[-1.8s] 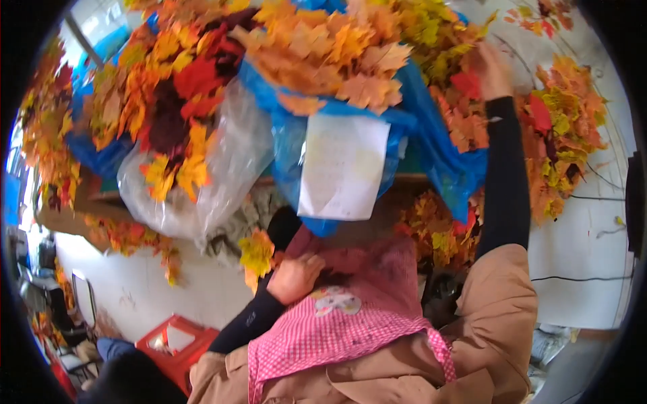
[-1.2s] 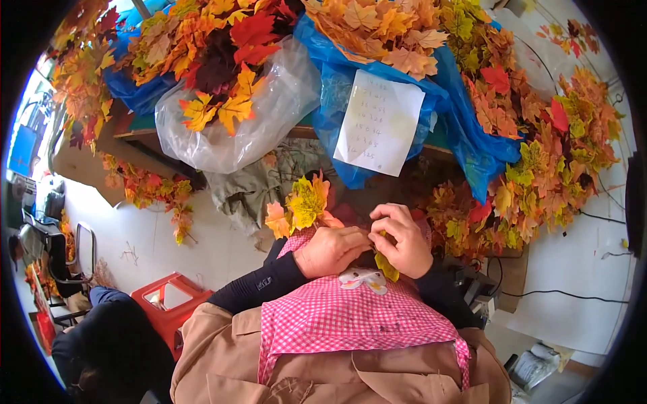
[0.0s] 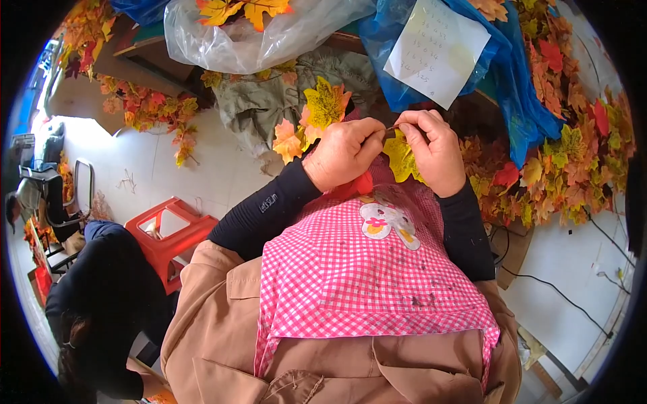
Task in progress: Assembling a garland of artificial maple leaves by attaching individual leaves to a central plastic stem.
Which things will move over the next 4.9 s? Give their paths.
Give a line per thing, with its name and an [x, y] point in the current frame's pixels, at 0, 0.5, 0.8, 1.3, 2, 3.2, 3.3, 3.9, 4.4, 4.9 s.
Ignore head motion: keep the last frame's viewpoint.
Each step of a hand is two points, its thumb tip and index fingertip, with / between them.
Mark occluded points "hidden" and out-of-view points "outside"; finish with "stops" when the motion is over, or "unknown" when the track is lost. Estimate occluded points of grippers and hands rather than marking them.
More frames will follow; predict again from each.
maple leaf garland stem: [319, 126] [319, 126] [318, 127] [320, 127] [324, 130] [317, 126] [317, 126] [310, 134] [318, 114] [337, 121]
yellow-green maple leaf: [401, 159] [402, 158] [401, 160] [396, 161] [390, 170] [397, 169] [397, 169] [366, 173] [365, 168] [366, 176]
left hand: [379, 137]/[381, 133] [380, 137]/[381, 134] [379, 139]/[381, 137] [380, 140]/[377, 138] [377, 153]/[378, 146] [378, 145]/[378, 141] [379, 146]/[379, 142] [368, 130]/[369, 130] [367, 133]/[370, 122] [385, 144]/[386, 135]
right hand: [406, 125]/[404, 120] [406, 125]/[403, 120] [406, 126]/[403, 121] [400, 127]/[399, 124] [394, 143]/[391, 139] [393, 141]/[392, 131] [392, 142]/[392, 132] [383, 163]/[382, 138] [405, 130]/[397, 110] [403, 126]/[402, 115]

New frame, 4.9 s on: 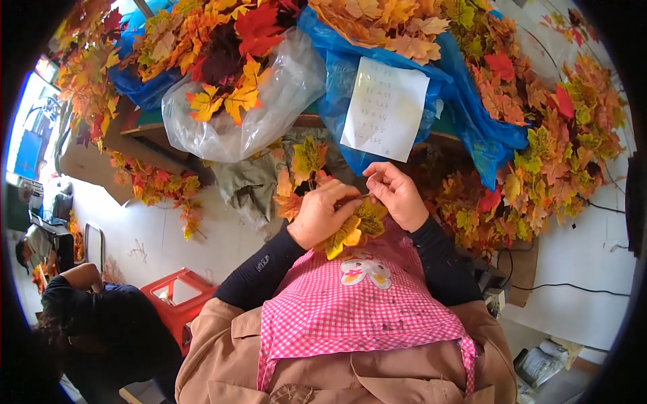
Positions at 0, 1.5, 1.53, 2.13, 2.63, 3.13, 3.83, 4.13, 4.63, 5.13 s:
yellow-green maple leaf: [344, 234] [353, 228] [353, 228] [354, 232] [352, 228] [364, 221] [363, 223] [363, 223] [360, 228] [352, 233]
pale peach maple leaf: hidden [408, 1] [407, 0] outside [416, 152] [393, 184] [388, 188] [388, 189] [381, 204] [374, 208]
left hand: [356, 205]/[356, 196] [352, 203]/[353, 199] [353, 204]/[354, 200] [353, 207]/[354, 204] [357, 198]/[358, 195] [364, 180]/[366, 176] [362, 184]/[364, 180] [362, 185]/[363, 182] [360, 191]/[360, 186] [352, 196]/[354, 192]
right hand: [368, 185]/[365, 175] [421, 7]/[422, 7] [422, 7]/[424, 7] outside [421, 134]/[418, 133] [387, 165]/[381, 165] [381, 166]/[375, 169] [379, 169]/[375, 171] [372, 181]/[372, 181] [370, 189]/[368, 186]

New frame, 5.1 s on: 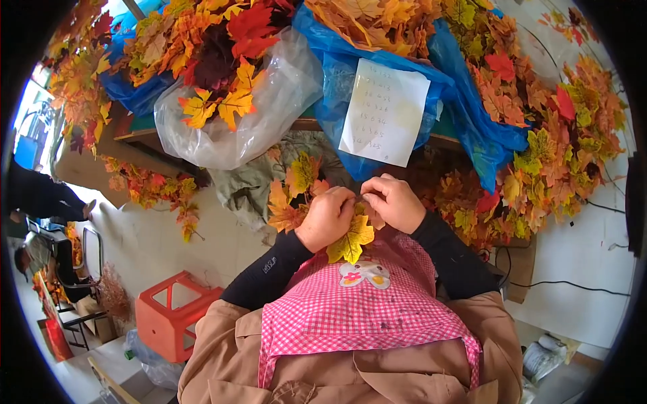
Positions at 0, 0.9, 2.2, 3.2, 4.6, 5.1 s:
yellow-green maple leaf: [351, 239] [333, 239] hidden hidden hidden hidden
pale peach maple leaf: [373, 214] [369, 215] hidden [337, 240] [351, 232] [351, 229]
salmon-orange maple leaf: hidden hidden hidden [503, 110] [402, 196] [383, 199]
left hand: [351, 202]/[353, 197] [353, 198]/[356, 198] [353, 211]/[355, 209] [349, 215]/[350, 213] [357, 204]/[356, 205] [355, 195]/[354, 191]
right hand: [369, 195]/[367, 192] [371, 198]/[369, 192] [364, 202]/[363, 199] [501, 118]/[502, 114] [401, 176]/[398, 177] [373, 180]/[370, 180]

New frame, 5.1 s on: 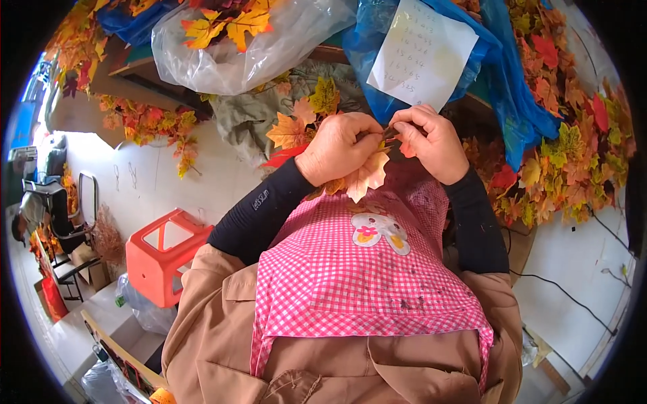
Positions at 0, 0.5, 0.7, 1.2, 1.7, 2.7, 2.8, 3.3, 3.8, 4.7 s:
pale peach maple leaf: [367, 176] [366, 179] [365, 184] [360, 189] [345, 190] hidden hidden hidden hidden [349, 126]
salmon-orange maple leaf: [407, 147] [402, 157] [395, 164] [394, 172] [394, 180] [369, 186] [365, 189] [371, 185] [362, 179] [375, 186]
left hand: [377, 138]/[376, 134] [375, 144]/[375, 140] [372, 150]/[370, 148] [371, 155]/[364, 151] [356, 163]/[360, 154] [377, 149]/[380, 143] [374, 150]/[377, 145] [378, 144]/[378, 142] [367, 148]/[367, 147] [375, 160]/[378, 156]
right hand: [400, 125]/[396, 124] [395, 133]/[394, 129] [387, 139]/[386, 136] [383, 148]/[381, 144] [384, 148]/[382, 143] [394, 150]/[394, 142] [388, 155]/[388, 148] [424, 142]/[421, 131] [512, 10]/[513, 12] [522, 109]/[525, 105]

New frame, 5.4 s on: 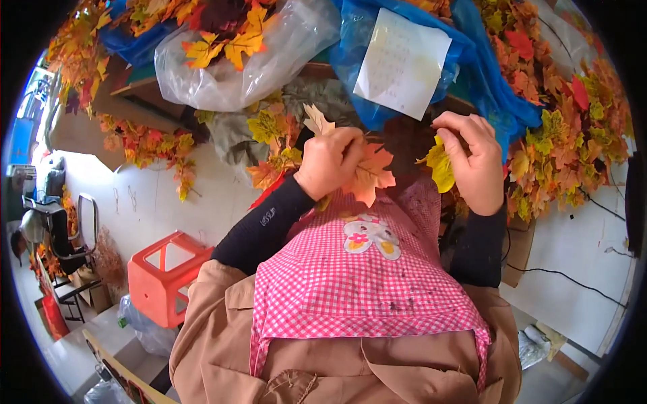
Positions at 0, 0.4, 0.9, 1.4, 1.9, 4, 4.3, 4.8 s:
pale peach maple leaf: [318, 121] [329, 128] [332, 130] [322, 142] [327, 152] hidden hidden hidden
salmon-orange maple leaf: [370, 174] [373, 187] [373, 193] [368, 198] [367, 204] [315, 119] [332, 129] [340, 137]
yellow-green maple leaf: [440, 164] [401, 169] [392, 173] [389, 181] [382, 189] [322, 180] [318, 196] [329, 195]
left hand: [359, 144]/[360, 136] [365, 151]/[369, 145] [366, 152]/[369, 150] [362, 159]/[363, 156] [360, 167]/[361, 165] [316, 146]/[320, 127] [353, 159]/[355, 160] [356, 159]/[357, 158]
right hand: [440, 133]/[438, 125] [393, 140]/[389, 134] [385, 143]/[383, 137] [378, 154]/[378, 149] [371, 165]/[370, 159] [355, 152]/[347, 140] [370, 154]/[365, 143] [387, 160]/[386, 155]

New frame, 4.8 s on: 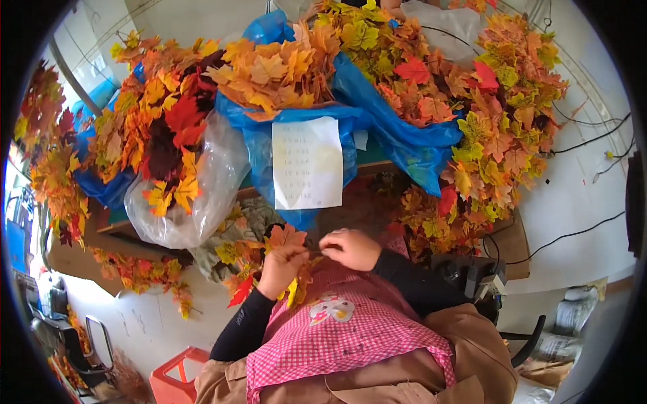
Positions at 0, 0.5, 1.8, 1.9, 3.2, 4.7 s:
salmon-orange maple leaf: [286, 240] [296, 248] [299, 247] [299, 248] hidden hidden
yellow-green maple leaf: [294, 290] [319, 262] [321, 260] [321, 262] [304, 277] [312, 273]
yellow-green maple leaf: hidden hidden [414, 199] [411, 204] [340, 253] [338, 249]
left hand: [305, 254]/[307, 252] [314, 267]/[311, 266] [320, 273]/[317, 268] [321, 273]/[318, 269] [300, 244]/[301, 240] [304, 242]/[305, 240]
right hand: [326, 247]/[326, 242] [366, 65]/[364, 69] [415, 166]/[421, 166] [411, 172]/[417, 173] [311, 229]/[308, 227] [313, 229]/[307, 229]

